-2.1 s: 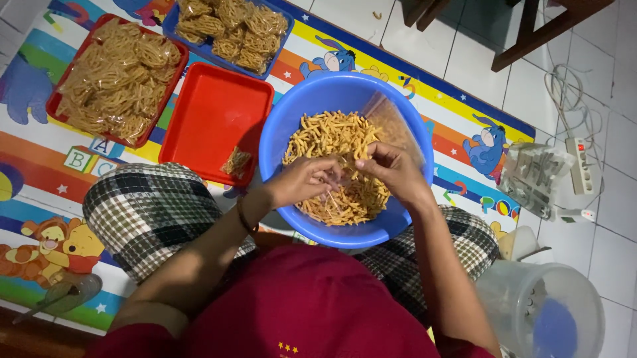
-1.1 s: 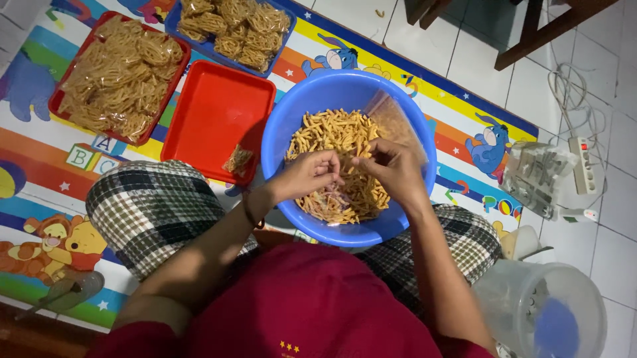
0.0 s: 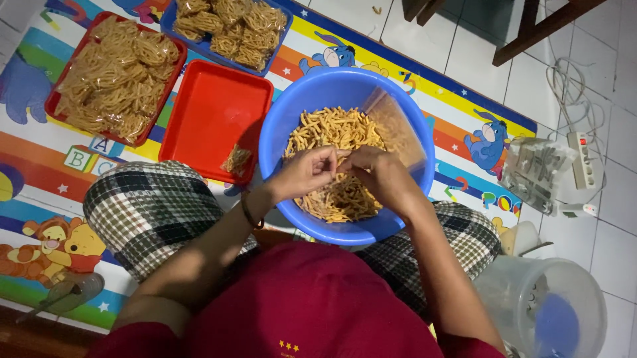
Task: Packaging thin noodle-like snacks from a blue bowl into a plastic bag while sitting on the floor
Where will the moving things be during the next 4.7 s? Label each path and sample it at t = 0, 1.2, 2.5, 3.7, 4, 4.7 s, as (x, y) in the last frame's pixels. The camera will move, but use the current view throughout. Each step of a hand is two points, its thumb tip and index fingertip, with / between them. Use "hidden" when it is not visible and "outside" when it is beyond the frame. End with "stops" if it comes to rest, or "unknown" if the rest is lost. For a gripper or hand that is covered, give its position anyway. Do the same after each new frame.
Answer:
small clear plastic bag: (338, 175) (332, 170) (335, 142) (344, 150) (344, 149) (345, 158)
handful of yellow snack sticks: hidden hidden (359, 195) (409, 169) (404, 149) (371, 152)
left hand: (336, 178)/(337, 174) (333, 171)/(330, 168) (317, 148)/(324, 131) (322, 162)/(330, 132) (328, 165)/(335, 134) (334, 174)/(343, 142)
right hand: (352, 173)/(346, 171) (345, 183)/(343, 177) (351, 220)/(356, 193) (413, 173)/(417, 158) (415, 155)/(420, 142) (383, 153)/(386, 140)

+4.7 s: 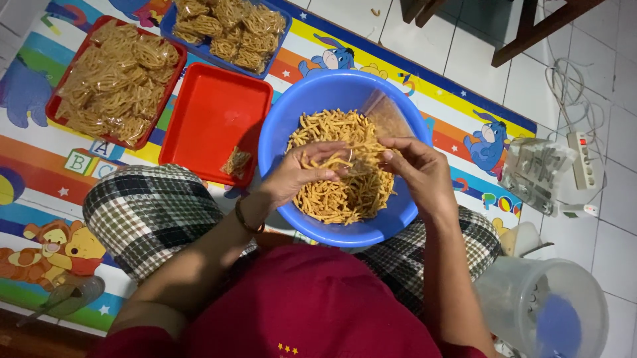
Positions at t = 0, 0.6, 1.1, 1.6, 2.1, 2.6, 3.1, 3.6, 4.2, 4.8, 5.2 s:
handful of yellow snack sticks: (370, 153) (352, 153) (348, 155) (341, 156) (338, 160) (335, 162) (334, 167) (331, 168) stops
left hand: (333, 175)/(342, 144) (335, 172)/(342, 141) (334, 169)/(341, 141) (332, 169)/(341, 142) (336, 171)/(345, 144) (328, 159)/(343, 141) (326, 151)/(351, 147) (321, 151)/(349, 146) (325, 152)/(352, 152) (319, 148)/(351, 151) (320, 146)/(354, 150)
right hand: (382, 154)/(385, 141) (369, 162)/(371, 142) (374, 160)/(372, 141) (392, 144)/(397, 133) (369, 154)/(367, 135) (383, 158)/(384, 146) (387, 151)/(392, 148) (369, 163)/(372, 153) (372, 172)/(376, 165) (373, 168)/(373, 158) (387, 170)/(387, 162)

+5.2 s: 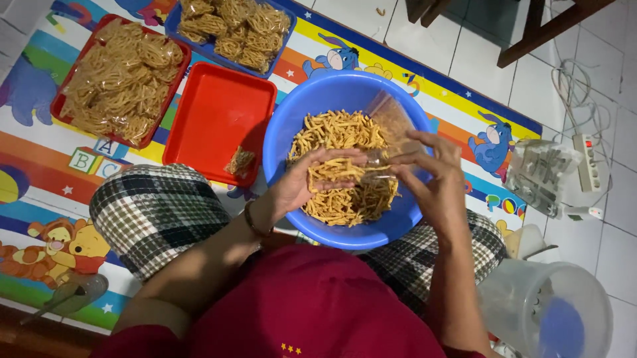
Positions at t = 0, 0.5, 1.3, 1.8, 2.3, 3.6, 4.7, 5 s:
small clear plastic bag: (346, 169) (342, 168) (337, 147) (341, 156) (346, 170) (334, 138) (340, 160) (335, 159)
left hand: (323, 146)/(357, 149) (320, 143)/(356, 148) (285, 130)/(333, 120) (335, 170)/(340, 138) (343, 180)/(349, 158) (320, 149)/(322, 127) (336, 173)/(338, 147) (333, 173)/(338, 148)
right hand: (391, 170)/(391, 162) (370, 165)/(378, 159) (310, 190)/(314, 176) (417, 159)/(417, 159) (379, 163)/(381, 162) (387, 166)/(389, 163) (373, 148)/(378, 147) (365, 150)/(361, 145)

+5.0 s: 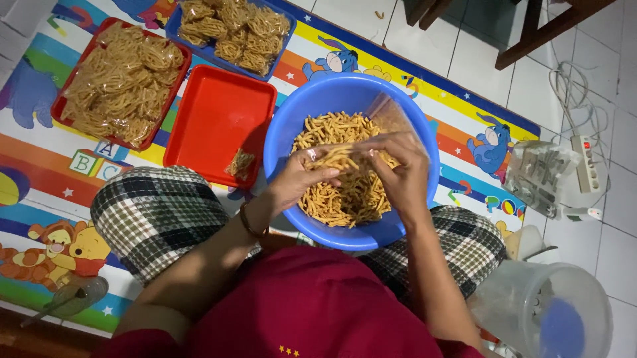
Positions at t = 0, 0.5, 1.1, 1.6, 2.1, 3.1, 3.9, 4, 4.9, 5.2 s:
small clear plastic bag: (336, 159) (315, 124) (318, 131) (313, 135) (316, 148) (322, 163) (315, 136) (315, 135) (324, 145) (317, 157)
left hand: (335, 173)/(339, 148) (302, 133)/(301, 115) (311, 148)/(306, 123) (301, 151)/(296, 129) (307, 164)/(305, 137) (318, 178)/(320, 153) (302, 150)/(300, 129) (299, 150)/(296, 129) (310, 161)/(309, 137) (317, 167)/(317, 143)
right hand: (367, 151)/(363, 146) (361, 155)/(360, 149) (338, 166)/(344, 156) (331, 174)/(330, 164) (355, 171)/(358, 169) (350, 162)/(344, 154) (355, 141)/(355, 136) (356, 139)/(355, 128) (381, 131)/(380, 133) (336, 149)/(338, 145)

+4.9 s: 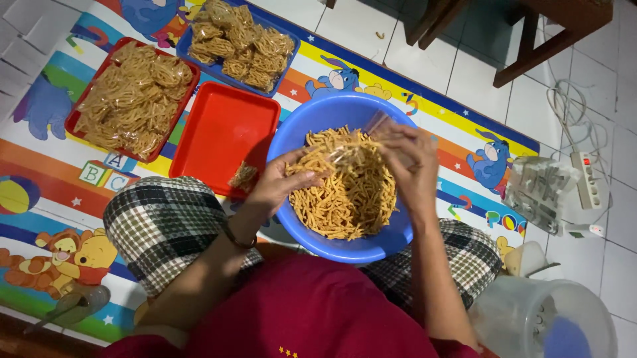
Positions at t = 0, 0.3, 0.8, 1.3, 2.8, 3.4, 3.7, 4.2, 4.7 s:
small clear plastic bag: (326, 159) (320, 171) (320, 152) (325, 158) (316, 160) (324, 172) stops
left hand: (313, 175)/(312, 151) (320, 181)/(320, 158) (301, 162)/(300, 148) (312, 172)/(312, 152) (311, 171)/(310, 151) (321, 185)/(321, 161) (323, 182)/(323, 159) (321, 180)/(325, 158) (322, 186)/(330, 161)
right hand: (382, 147)/(381, 149) (338, 164)/(340, 160) (361, 163)/(357, 159) (388, 149)/(391, 144) (342, 193)/(343, 185) (355, 171)/(360, 162) (352, 163)/(358, 155) (358, 161)/(367, 156) (344, 168)/(350, 160)

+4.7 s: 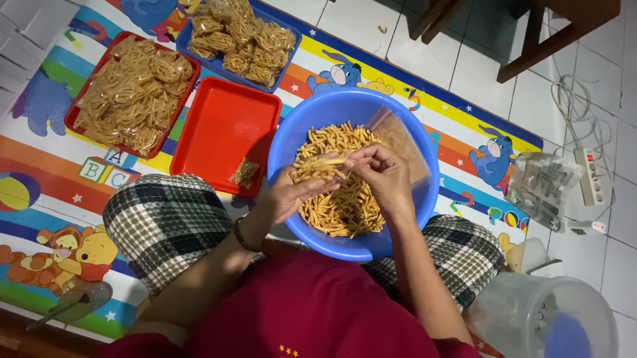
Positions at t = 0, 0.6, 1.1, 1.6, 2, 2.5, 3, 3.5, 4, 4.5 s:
small clear plastic bag: (320, 169) (319, 166) (331, 154) (330, 156) (331, 162) (339, 166) (333, 177) (323, 156) (321, 154) (333, 163)
left hand: (323, 183)/(330, 158) (323, 179)/(333, 148) (304, 151)/(316, 139) (298, 149)/(310, 140) (299, 149)/(314, 144) (319, 175)/(324, 156) (331, 184)/(337, 160) (308, 156)/(312, 143) (309, 158)/(310, 144) (326, 189)/(323, 149)
right hand: (344, 164)/(351, 156) (338, 172)/(338, 167) (379, 159)/(380, 151) (338, 184)/(339, 177) (368, 190)/(367, 182) (395, 176)/(396, 170) (354, 171)/(364, 166) (366, 162)/(366, 157) (345, 172)/(343, 168) (405, 148)/(414, 148)

